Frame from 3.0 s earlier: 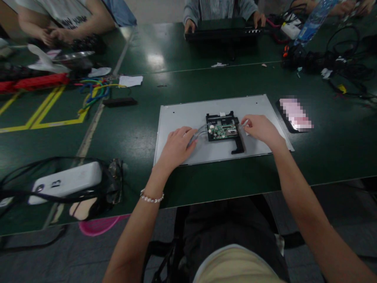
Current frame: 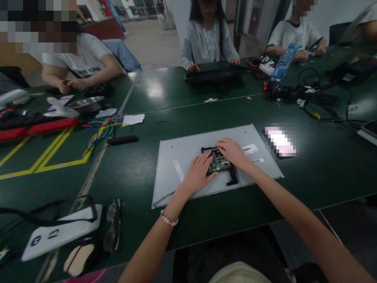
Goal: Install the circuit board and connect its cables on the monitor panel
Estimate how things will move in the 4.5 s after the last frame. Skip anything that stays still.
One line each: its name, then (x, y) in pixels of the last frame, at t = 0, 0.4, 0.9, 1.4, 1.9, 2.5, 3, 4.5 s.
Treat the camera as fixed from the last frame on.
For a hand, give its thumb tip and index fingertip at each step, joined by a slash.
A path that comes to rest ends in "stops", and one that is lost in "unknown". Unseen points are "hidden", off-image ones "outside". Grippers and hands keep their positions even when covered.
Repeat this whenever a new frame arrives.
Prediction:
right hand: (219, 146)/(214, 147) (235, 144)/(230, 143) (237, 144)/(231, 143) (233, 148)/(230, 147) (234, 149)/(229, 147) (232, 149)/(228, 146) (231, 149)/(227, 146) (230, 143)/(226, 142)

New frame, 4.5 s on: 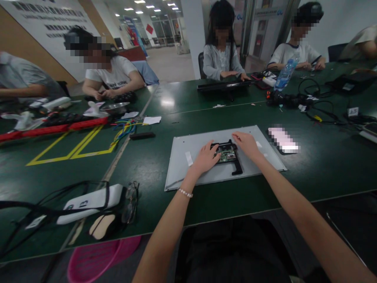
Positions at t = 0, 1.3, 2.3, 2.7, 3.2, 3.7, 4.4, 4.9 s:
left hand: (220, 154)/(219, 145) (221, 154)/(220, 146) (226, 154)/(225, 145) (225, 154)/(224, 146) (225, 154)/(223, 146) (226, 153)/(223, 145) (226, 153)/(223, 146) (230, 156)/(233, 149)
right hand: (235, 137)/(231, 137) (223, 143)/(220, 144) (223, 143)/(221, 146) (224, 144)/(222, 145) (228, 141)/(224, 139) (250, 153)/(245, 149) (250, 152)/(246, 150) (246, 147)/(243, 147)

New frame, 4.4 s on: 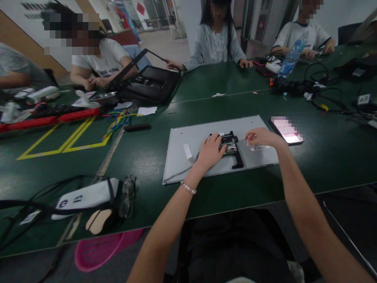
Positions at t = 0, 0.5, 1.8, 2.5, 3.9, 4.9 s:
short white tape piece: (248, 141) (244, 141) (240, 145) (240, 144) (241, 147) (241, 147)
left hand: (225, 145)/(223, 137) (230, 148)/(232, 140) (237, 154)/(240, 145) (236, 154)/(239, 149) (232, 149)/(234, 141) (188, 151)/(193, 146)
right hand: (251, 144)/(246, 141) (246, 138)/(243, 138) (241, 145)/(239, 144) (241, 145)/(239, 144) (235, 134)/(236, 137) (222, 148)/(216, 145)

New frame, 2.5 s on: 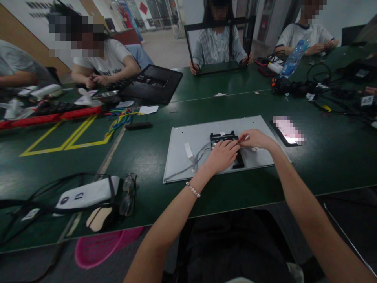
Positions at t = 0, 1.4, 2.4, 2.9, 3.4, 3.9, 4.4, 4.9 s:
long white tape strip: (188, 149) (188, 149) (193, 148) (197, 146) (198, 154) stops
left hand: (237, 154)/(240, 148) (233, 148)/(236, 140) (189, 150)/(194, 145) (193, 144)/(192, 140) (197, 151)/(199, 148) (195, 151)/(199, 149) (192, 152)/(198, 147) (200, 154)/(201, 152)
right hand: (242, 145)/(240, 144) (236, 134)/(237, 137) (223, 147)/(217, 144) (212, 156)/(204, 147) (209, 170)/(199, 163) stops

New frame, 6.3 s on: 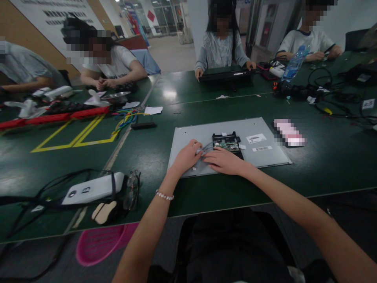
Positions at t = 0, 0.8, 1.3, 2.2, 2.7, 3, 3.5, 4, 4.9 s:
long white tape strip: (200, 151) (202, 153) (202, 153) (201, 153) (200, 152) (189, 147) (185, 148) stops
left hand: (201, 152)/(202, 149) (200, 151)/(200, 153) (200, 151)/(200, 153) (201, 152)/(202, 152) (196, 147)/(195, 149) (183, 145)/(183, 147) (215, 137)/(214, 128) (227, 133)/(230, 131) (226, 134)/(229, 129)

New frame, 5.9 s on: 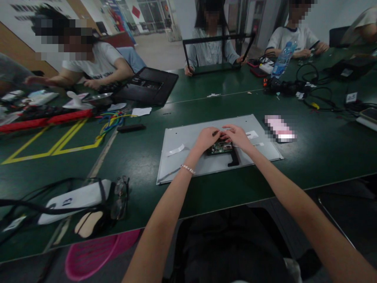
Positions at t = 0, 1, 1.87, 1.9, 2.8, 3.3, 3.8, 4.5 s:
left hand: (219, 133)/(221, 136) (213, 135)/(216, 131) (214, 134)/(218, 135) (215, 134)/(218, 134) (215, 141)/(216, 137) stops
right hand: (225, 132)/(222, 128) (224, 134)/(219, 131) (222, 135)/(219, 128) (221, 135)/(219, 127) (242, 133)/(239, 130) (232, 146)/(229, 142) (237, 151)/(230, 144) (239, 146)/(236, 147)

